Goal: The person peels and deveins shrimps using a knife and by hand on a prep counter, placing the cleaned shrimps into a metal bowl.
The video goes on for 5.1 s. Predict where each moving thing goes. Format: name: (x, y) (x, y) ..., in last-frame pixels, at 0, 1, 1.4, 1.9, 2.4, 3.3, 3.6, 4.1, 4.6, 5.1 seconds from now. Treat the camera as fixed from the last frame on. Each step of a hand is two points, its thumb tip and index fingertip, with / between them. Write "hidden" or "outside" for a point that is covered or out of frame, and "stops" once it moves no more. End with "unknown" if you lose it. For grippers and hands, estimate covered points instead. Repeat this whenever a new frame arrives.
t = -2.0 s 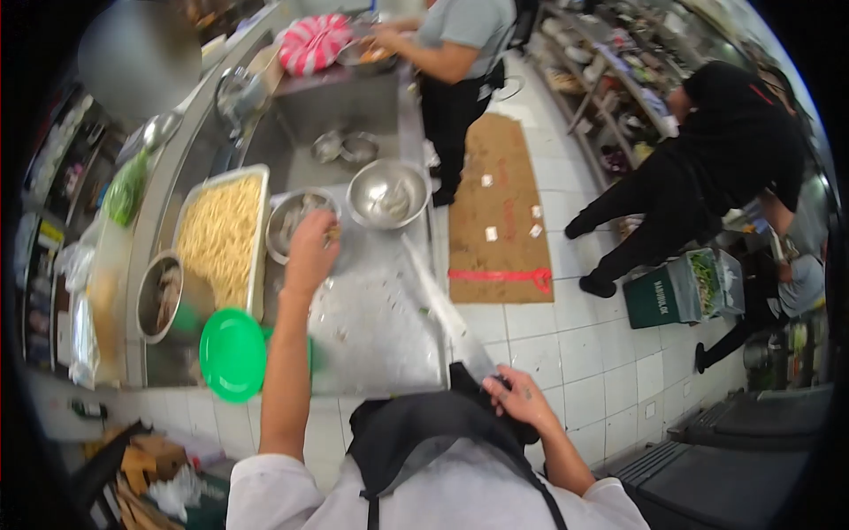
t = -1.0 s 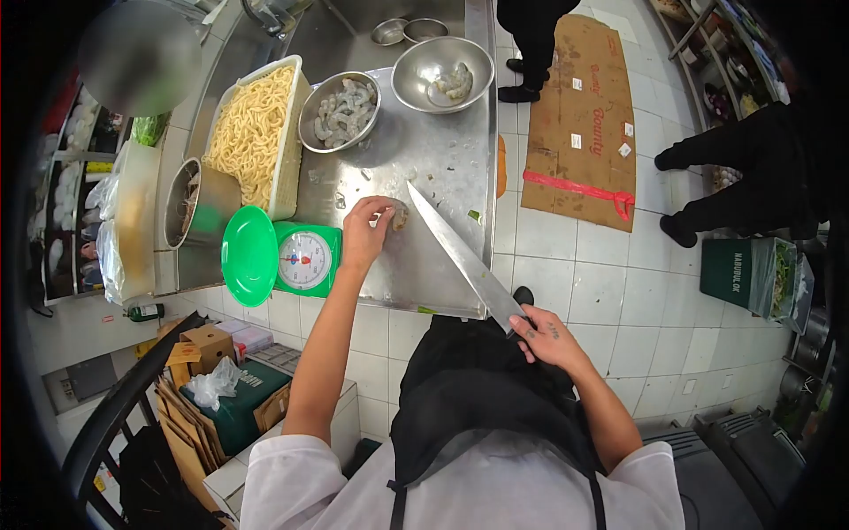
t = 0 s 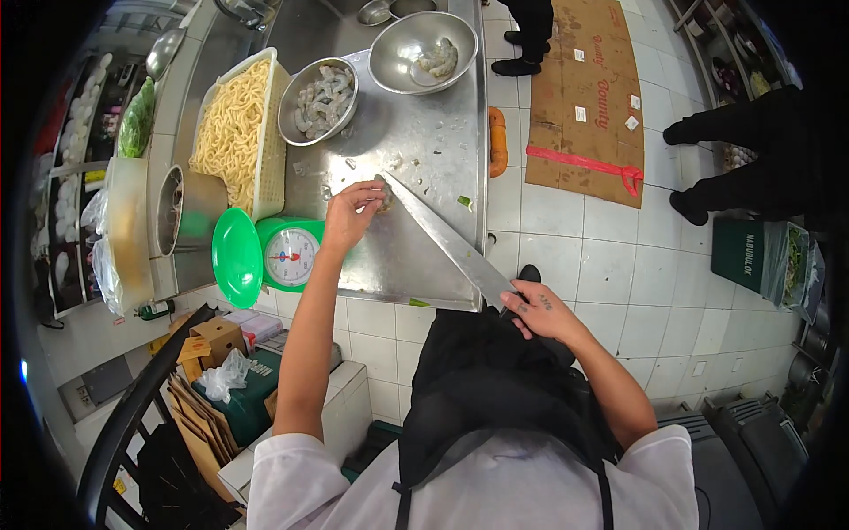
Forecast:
large kitchen knife: (462, 253) (464, 266) (469, 274) (474, 283) (479, 289) (475, 287) (472, 291) (475, 283) (476, 282) (480, 276)

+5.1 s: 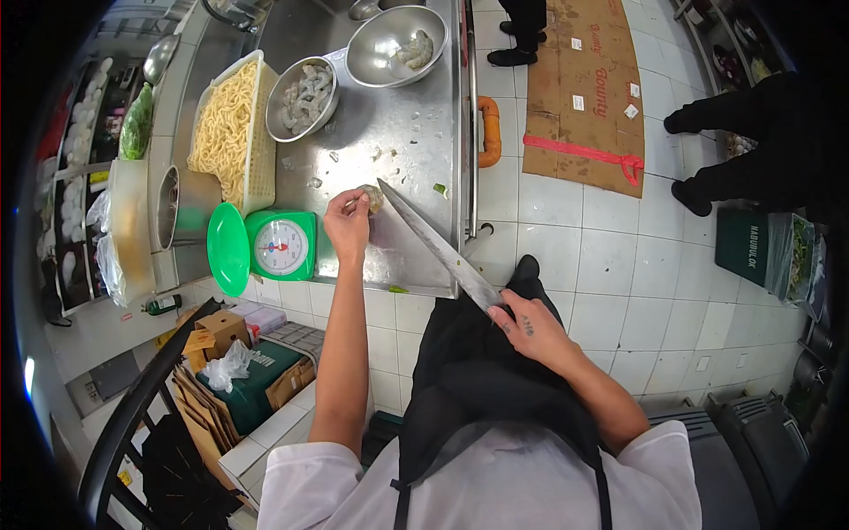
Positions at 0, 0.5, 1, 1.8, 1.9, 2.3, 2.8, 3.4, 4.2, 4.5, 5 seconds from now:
large kitchen knife: (452, 262) (448, 272) (447, 271) (450, 280) (449, 280) (446, 273) (448, 268) (444, 261) (441, 258) (442, 257) (448, 255)
right hand: (495, 306)/(508, 306) (496, 317)/(510, 318) (492, 319)/(504, 322) (492, 326)/(504, 330) (492, 326)/(505, 329) (491, 323)/(503, 327) (489, 314)/(502, 313) (488, 309)/(499, 304) (487, 304)/(499, 301) stops

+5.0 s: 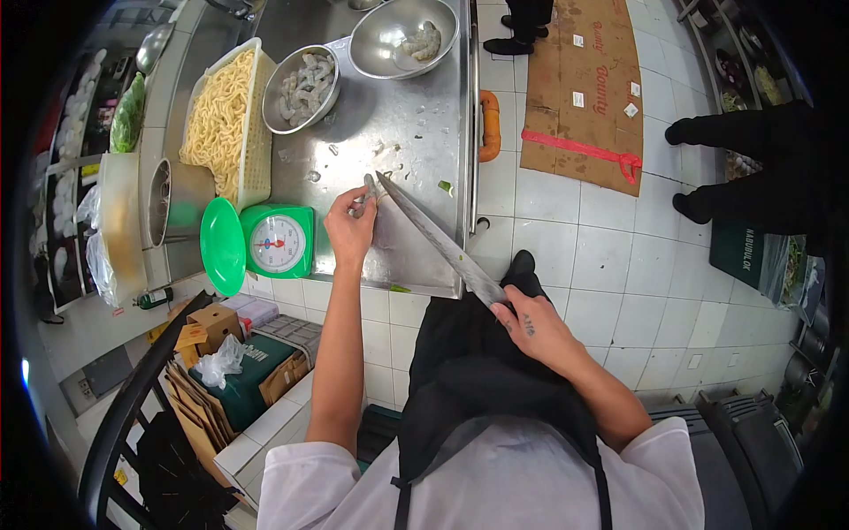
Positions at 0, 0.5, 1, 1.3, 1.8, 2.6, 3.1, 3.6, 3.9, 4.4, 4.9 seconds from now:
large kitchen knife: (454, 256) (458, 255) (460, 245) (439, 277) (433, 294) (465, 251) (443, 238) (457, 232) (455, 229) (461, 252) (460, 258)
raw grey shrimp: (367, 191) (366, 206) (346, 206) (324, 193) (313, 178) (346, 45) (412, 28) stops
raw grey shrimp: hidden hidden hidden hidden hidden hidden hidden (298, 72) (305, 118) (365, 191) (369, 192)
left hand: (374, 196)/(367, 183) (371, 211)/(363, 198) (345, 219)/(333, 206) (312, 215)/(300, 200) (290, 203)/(279, 188) (306, 61)/(303, 51) (306, 82)/(302, 68) (300, 72)/(300, 61) (311, 111)/(297, 105) (356, 191)/(349, 185) (371, 186)/(368, 176)
right hand: (498, 303)/(509, 301) (504, 303)/(517, 301) (507, 304)/(524, 300) (484, 325)/(502, 321) (478, 339)/(496, 333) (503, 319)/(517, 318) (478, 311)/(496, 313) (491, 306)/(504, 311) (489, 305)/(504, 308) (498, 313)/(513, 320) (496, 308)/(503, 317)

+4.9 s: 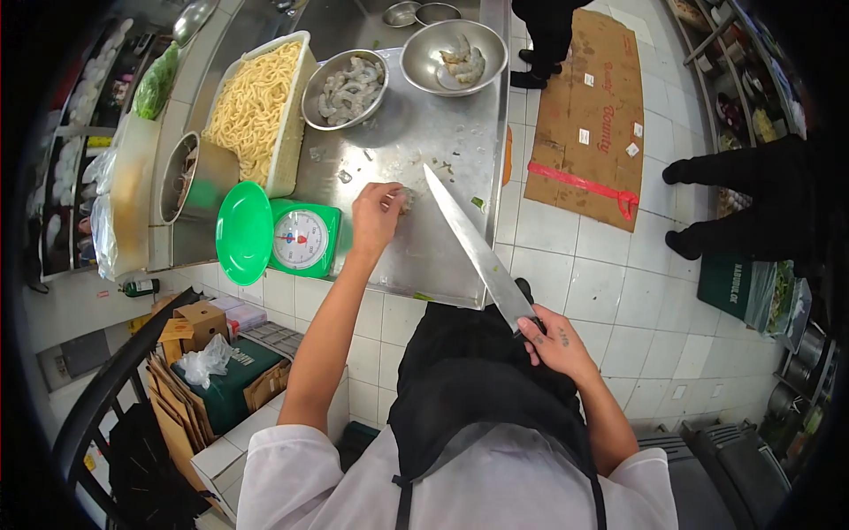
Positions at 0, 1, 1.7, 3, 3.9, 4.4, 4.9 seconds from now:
right hand: (522, 317)/(526, 327) (515, 296)/(515, 309) (515, 301)/(517, 314) (522, 319)/(519, 327) (527, 330)/(532, 333) (534, 331)/(540, 333) (527, 322)/(536, 323)

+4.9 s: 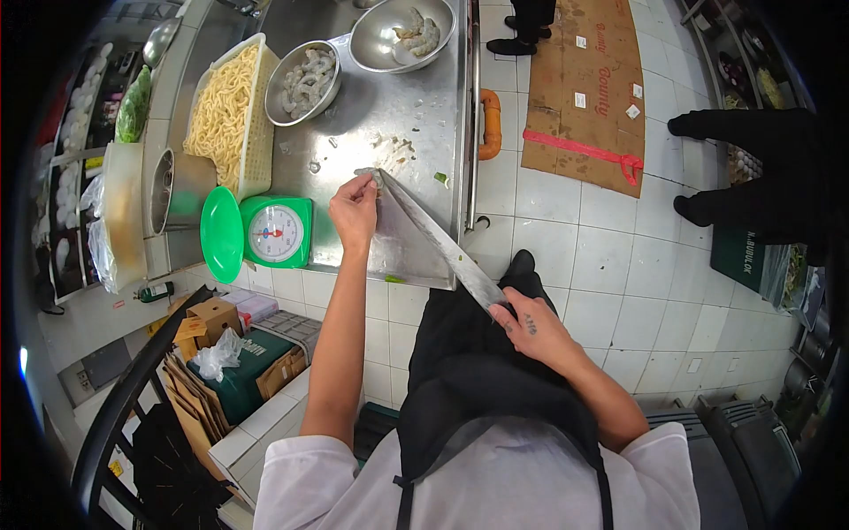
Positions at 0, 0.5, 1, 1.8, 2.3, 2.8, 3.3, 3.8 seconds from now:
large kitchen knife: (454, 256) (458, 250) (461, 247) (456, 252) (453, 245) (451, 242) (445, 243) (456, 232)
right hand: (495, 304)/(508, 304) (502, 302)/(514, 303) (503, 299)/(516, 299) (502, 306)/(513, 305) (495, 298)/(506, 297) (492, 292)/(505, 291) (487, 293)/(499, 293) (498, 286)/(514, 288)

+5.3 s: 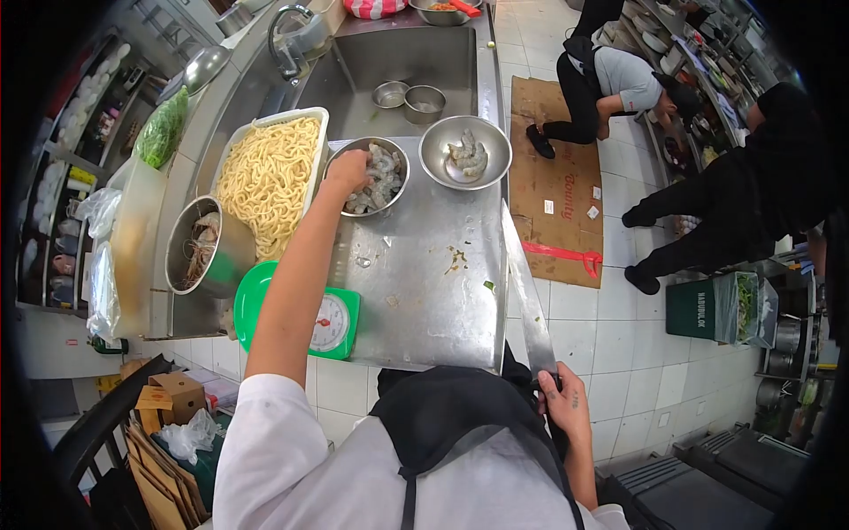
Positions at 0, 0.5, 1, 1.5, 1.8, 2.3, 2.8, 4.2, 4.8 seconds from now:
large kitchen knife: (533, 318) (532, 320) (528, 320) (520, 321) (508, 333) (496, 342) (492, 341) (499, 347) (501, 358)
raw grey shrimp: hidden hidden (355, 152) (409, 252) (426, 287) (425, 280) (425, 280) (423, 278) (427, 287)
left hand: (370, 179)/(372, 161) (358, 174)/(363, 156) (362, 156)/(354, 146) (414, 258)/(410, 247) (425, 284)/(421, 271) (427, 287)/(429, 275) (426, 286)/(429, 274) (427, 281)/(421, 272) (431, 281)/(424, 282)
right hand: (542, 368)/(545, 380) (541, 371)/(544, 383) (540, 371)/(540, 378) (546, 371)/(553, 378) (540, 375)/(544, 382) (529, 372)/(530, 383) (524, 368)/(522, 377) (531, 375)/(531, 385) (535, 386)/(535, 396)

